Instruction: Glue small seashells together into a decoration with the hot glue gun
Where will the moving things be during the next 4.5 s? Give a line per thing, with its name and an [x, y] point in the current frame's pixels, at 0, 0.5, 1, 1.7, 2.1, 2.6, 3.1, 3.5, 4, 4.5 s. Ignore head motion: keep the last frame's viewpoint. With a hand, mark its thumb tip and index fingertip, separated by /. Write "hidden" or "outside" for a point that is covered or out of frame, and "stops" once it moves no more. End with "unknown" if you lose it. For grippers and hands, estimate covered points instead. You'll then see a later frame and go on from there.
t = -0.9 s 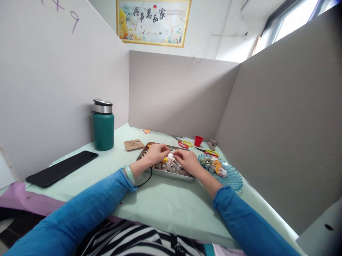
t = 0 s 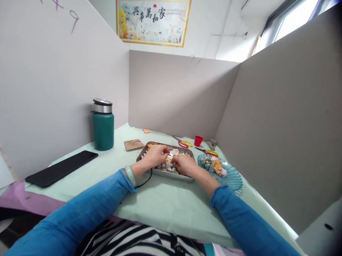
left hand: [167, 154]/[169, 154] [169, 155]/[170, 154] [169, 153]/[168, 154] [166, 150]/[166, 151] [166, 148]/[165, 151] [166, 149]/[167, 151] [169, 149]/[166, 153] [169, 149]/[166, 152] [169, 152]/[166, 155] [169, 149]/[166, 148]
right hand: [176, 165]/[172, 164] [178, 153]/[178, 156] [176, 151]/[174, 156] [170, 163]/[168, 158] [174, 154]/[173, 155] [171, 151]/[173, 151] [172, 149]/[173, 150] [170, 150]/[171, 151] [170, 151]/[170, 153] [171, 149]/[170, 153]

